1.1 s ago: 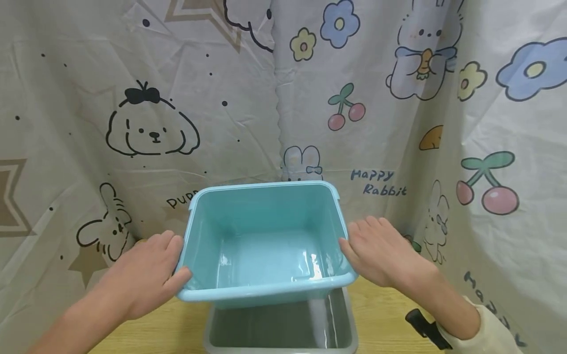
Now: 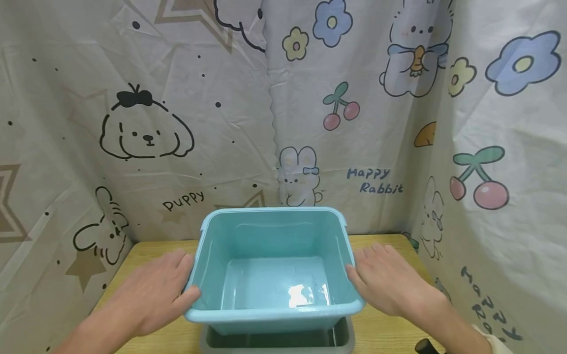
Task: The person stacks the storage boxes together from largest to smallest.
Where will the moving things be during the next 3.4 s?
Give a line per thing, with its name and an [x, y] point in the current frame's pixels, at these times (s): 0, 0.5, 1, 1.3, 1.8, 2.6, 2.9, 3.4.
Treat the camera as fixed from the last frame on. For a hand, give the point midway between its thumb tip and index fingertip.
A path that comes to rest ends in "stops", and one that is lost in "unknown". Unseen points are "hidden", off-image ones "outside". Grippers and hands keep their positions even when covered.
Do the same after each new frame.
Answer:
light blue plastic storage box: [274, 267] [277, 279] [277, 285] [277, 287] [278, 292] [278, 295] stops
left hand: [189, 280] [200, 285] [203, 289] [205, 291] [208, 297] [208, 302] stops
right hand: [344, 268] [343, 279] [337, 283] [337, 286] [337, 293] [337, 299] stops

